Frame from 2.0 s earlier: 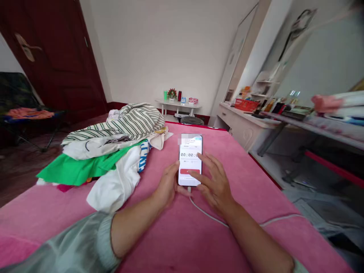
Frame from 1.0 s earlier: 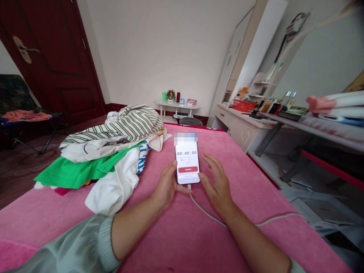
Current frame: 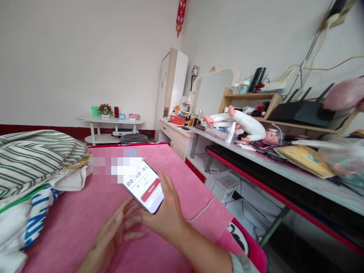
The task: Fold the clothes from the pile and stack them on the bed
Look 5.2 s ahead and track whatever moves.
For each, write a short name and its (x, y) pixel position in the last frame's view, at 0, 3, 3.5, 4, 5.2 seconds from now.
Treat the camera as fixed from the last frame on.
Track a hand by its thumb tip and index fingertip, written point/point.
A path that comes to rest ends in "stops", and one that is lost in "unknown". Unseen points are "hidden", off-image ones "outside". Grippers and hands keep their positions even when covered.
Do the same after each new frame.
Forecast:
smartphone with charging cable: (141, 183) (305, 160) hidden hidden hidden
green and white striped shirt: (34, 158) (34, 158) (34, 158) (34, 158) outside
right hand: (146, 210)/(158, 169) (304, 174)/(307, 154) (151, 194)/(152, 171) (117, 201)/(120, 191) (139, 184)/(139, 177)

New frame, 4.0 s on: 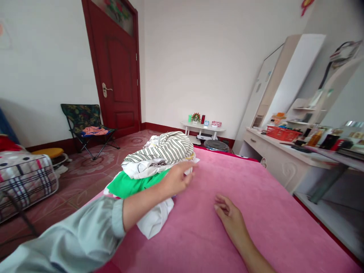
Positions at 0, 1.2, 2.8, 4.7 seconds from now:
green and white striped shirt: (168, 149) (182, 191) (228, 248) (222, 201)
left hand: (193, 174)/(198, 166) outside/(251, 268) (232, 227)/(234, 210) (199, 155)/(198, 146)
right hand: (216, 205)/(216, 195) (246, 204)/(240, 194) (286, 228)/(288, 214) (280, 171)/(291, 160)

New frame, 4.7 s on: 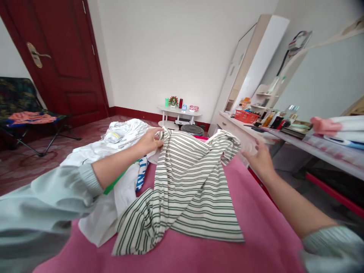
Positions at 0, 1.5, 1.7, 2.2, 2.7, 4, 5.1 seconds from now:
green and white striped shirt: (188, 186) (189, 208) (185, 204) (190, 196) (188, 190) (197, 214) (196, 230)
left hand: (165, 142)/(165, 131) (142, 171)/(152, 165) (150, 166)/(160, 158) (173, 153)/(173, 149) (169, 154)/(174, 148) unknown
right hand: (240, 151)/(249, 140) (229, 238)/(221, 222) (213, 227)/(208, 216) (219, 210)/(214, 205) (212, 153)/(216, 147) (271, 214)/(278, 210) (259, 253)/(258, 231)

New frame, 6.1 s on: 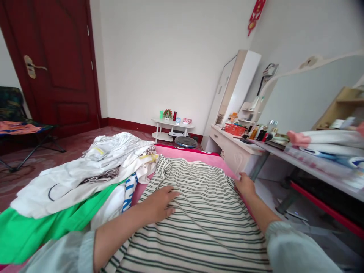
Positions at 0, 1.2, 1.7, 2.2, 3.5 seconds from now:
green and white striped shirt: (193, 212) (187, 196) (187, 196) hidden (187, 227)
pile of mixed clothes: (88, 182) (80, 194) (92, 190) (94, 193) (80, 188)
left hand: (174, 209)/(180, 194) (133, 176)/(135, 166) (103, 170)/(96, 151) (102, 173)/(96, 153) outside

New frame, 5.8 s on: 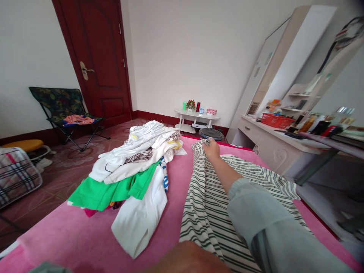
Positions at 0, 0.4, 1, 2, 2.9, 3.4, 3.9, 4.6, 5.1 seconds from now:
green and white striped shirt: (227, 209) (233, 204) (229, 202) (251, 262) (268, 270) (247, 237) (243, 232) (241, 243) (232, 232)
right hand: (204, 145)/(206, 141) (218, 158)/(221, 153) (210, 158)/(204, 156) (245, 236)/(237, 237) unknown

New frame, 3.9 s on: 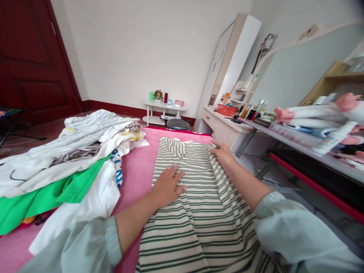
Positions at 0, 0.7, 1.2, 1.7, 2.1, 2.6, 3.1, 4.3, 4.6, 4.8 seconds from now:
green and white striped shirt: (193, 201) (191, 210) (188, 204) (179, 195) (181, 189) (179, 187) (181, 197) (184, 215) (180, 183) (181, 181)
left hand: (185, 186)/(185, 172) (188, 174)/(194, 163) (185, 157)/(187, 156) (175, 150)/(175, 149) (180, 160)/(184, 156) (175, 152)/(177, 145) (178, 173)/(176, 161) (161, 185)/(163, 194) (168, 154)/(164, 146) (164, 161)/(162, 147)

